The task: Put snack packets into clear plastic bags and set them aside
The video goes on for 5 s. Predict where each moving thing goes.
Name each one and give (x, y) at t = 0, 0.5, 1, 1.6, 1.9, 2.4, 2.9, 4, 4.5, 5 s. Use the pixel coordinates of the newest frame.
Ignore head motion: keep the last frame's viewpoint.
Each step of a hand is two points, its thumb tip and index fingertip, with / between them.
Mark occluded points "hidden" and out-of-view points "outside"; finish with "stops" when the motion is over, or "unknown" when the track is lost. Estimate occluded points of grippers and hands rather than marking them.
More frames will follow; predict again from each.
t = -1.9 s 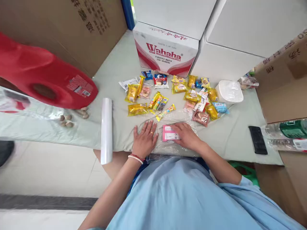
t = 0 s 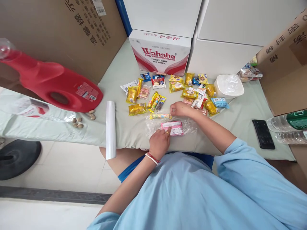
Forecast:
pink snack packet: (173, 128) (171, 130) (170, 130) (174, 129) (172, 130) (171, 130) (167, 130) (236, 107) (253, 84) (251, 77)
clear plastic bag: (172, 127) (166, 129) (166, 130) (178, 129) (181, 131) (173, 130) (167, 130) (236, 107) (253, 84) (251, 77)
left hand: (169, 134)/(171, 127) (169, 134)/(172, 133) (151, 116)/(150, 120) (176, 131)/(177, 131) (176, 138)/(179, 130) (175, 143)/(182, 134) (164, 130)/(162, 128) (162, 133)/(159, 126) (155, 133)/(156, 125) (155, 134)/(155, 128)
right hand: (170, 115)/(171, 112) (175, 134)/(170, 131) (177, 137)/(168, 136) (176, 141)/(172, 140) (191, 131)/(192, 125) (181, 127)/(181, 129) (173, 128)/(172, 129) (238, 111)/(239, 112) (252, 87)/(256, 84) (255, 73)/(253, 80)

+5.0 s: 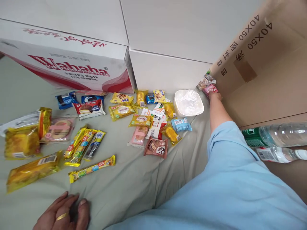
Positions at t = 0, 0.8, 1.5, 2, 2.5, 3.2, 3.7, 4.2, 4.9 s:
pink snack packet: (210, 90) (210, 98) stops
clear plastic bag: (210, 90) (210, 98) stops
clear plastic bag: hidden (194, 108) (129, 189) (101, 199) (97, 208) (133, 190) (125, 183) (139, 183) (127, 178)
clear plastic bag: hidden (193, 110) (131, 196) (185, 119) (186, 115) (187, 108) stops
left hand: (85, 206)/(85, 193) (75, 210)/(76, 207) (108, 219)/(115, 196) outside/(82, 212) outside (111, 209)/(112, 188) (99, 208)/(104, 208) (113, 199)/(120, 187) outside
right hand: (212, 87)/(212, 93) (198, 108)/(199, 107) (131, 198)/(135, 187) (188, 125)/(190, 120) unknown

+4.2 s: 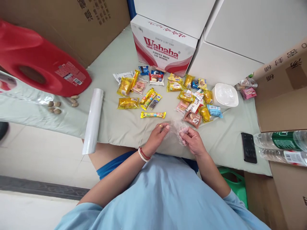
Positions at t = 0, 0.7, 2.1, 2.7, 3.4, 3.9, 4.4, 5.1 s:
clear plastic bag: (179, 131) (173, 125) (175, 136) (178, 136) (174, 137) (171, 138) stops
reddish-brown snack packet: (193, 118) (193, 118) (193, 118) (193, 118) (193, 118) (192, 118) (194, 124) (167, 133)
left hand: (171, 127)/(170, 127) (151, 120)/(148, 125) (156, 123)/(156, 128) (163, 119)/(162, 125) (159, 131)/(162, 124) (160, 131)/(163, 122) (160, 131)/(163, 122) (133, 96)/(136, 98)
right hand: (180, 132)/(181, 134) (197, 127)/(197, 128) (188, 141)/(185, 141) (197, 142)/(195, 142) (193, 147)/(194, 143) (193, 124)/(192, 114) (196, 120)/(192, 116) (193, 128)/(193, 124)

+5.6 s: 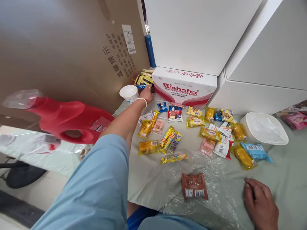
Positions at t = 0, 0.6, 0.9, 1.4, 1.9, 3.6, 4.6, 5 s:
translucent pink plate: (145, 85) (142, 100) (150, 105) (193, 110) outside (301, 117) outside outside
bunch of assorted snack packets: (144, 80) (140, 95) (146, 100) (180, 132) (181, 119) stops
white paper cup: (129, 94) (129, 94) (129, 94) (129, 94) (129, 94) (129, 94) (184, 152) (191, 159)
wad of clear plastic bags: (129, 91) (129, 91) (129, 91) (129, 91) (129, 91) (129, 91) (185, 159) (188, 163)
left hand: (153, 95)/(153, 86) (148, 106)/(148, 106) (151, 115)/(148, 114) (172, 115)/(171, 121) (219, 157)/(222, 166) (181, 185)/(185, 174) (181, 188)/(183, 186) (185, 193)/(193, 190)
right hand: (246, 185)/(245, 180) (248, 184)/(245, 179) (247, 183)/(244, 178) (247, 183)/(242, 178) outside/(286, 206) (295, 123)/(301, 121) (204, 198)/(196, 185) (191, 183)/(191, 168)

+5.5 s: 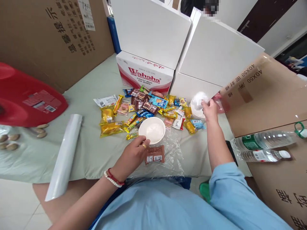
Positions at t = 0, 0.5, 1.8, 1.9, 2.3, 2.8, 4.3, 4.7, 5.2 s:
clear plastic bag: (164, 157) (164, 157) (164, 157) (164, 157) (164, 157) (164, 157) (164, 157) (164, 157) (155, 157)
white paper cup: (152, 131) (160, 133) (164, 135) (165, 135) (183, 136) hidden hidden hidden hidden
wad of clear plastic bags: (200, 102) (199, 108) (202, 109) (202, 109) (205, 112) stops
left hand: (147, 145)/(150, 145) (151, 146)/(157, 145) (161, 148)/(162, 153) (162, 148)/(162, 154) (177, 148)/(182, 146) (142, 156)/(144, 150) (141, 159)/(145, 150) (141, 152)/(143, 145) (140, 151)/(143, 143)
right hand: (201, 100)/(201, 101) (199, 105)/(206, 100) (200, 108)/(202, 109) (201, 109)/(203, 109) (193, 147)/(187, 144) unknown

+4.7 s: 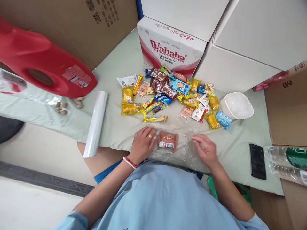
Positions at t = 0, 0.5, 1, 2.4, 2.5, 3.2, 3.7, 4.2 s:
clear plastic bag: (172, 146) (166, 146) (161, 151) (161, 151) (161, 151) (161, 151) (166, 146) (167, 141)
light blue snack packet: (179, 85) (179, 85) (179, 85) (189, 98) (181, 124) (166, 134) stops
left hand: (155, 137)/(158, 130) (154, 135)/(158, 128) (156, 133)/(158, 123) (156, 133)/(159, 123) (156, 133)/(159, 123) (154, 132)/(157, 121) (146, 162)/(151, 154) (148, 130)/(145, 135)
right hand: (194, 142)/(189, 139) (187, 140)/(183, 132) (178, 110)/(176, 105) (190, 95)/(187, 92) (180, 119)/(177, 116) (164, 142)/(161, 131) (180, 168)/(176, 158) (186, 135)/(186, 137)

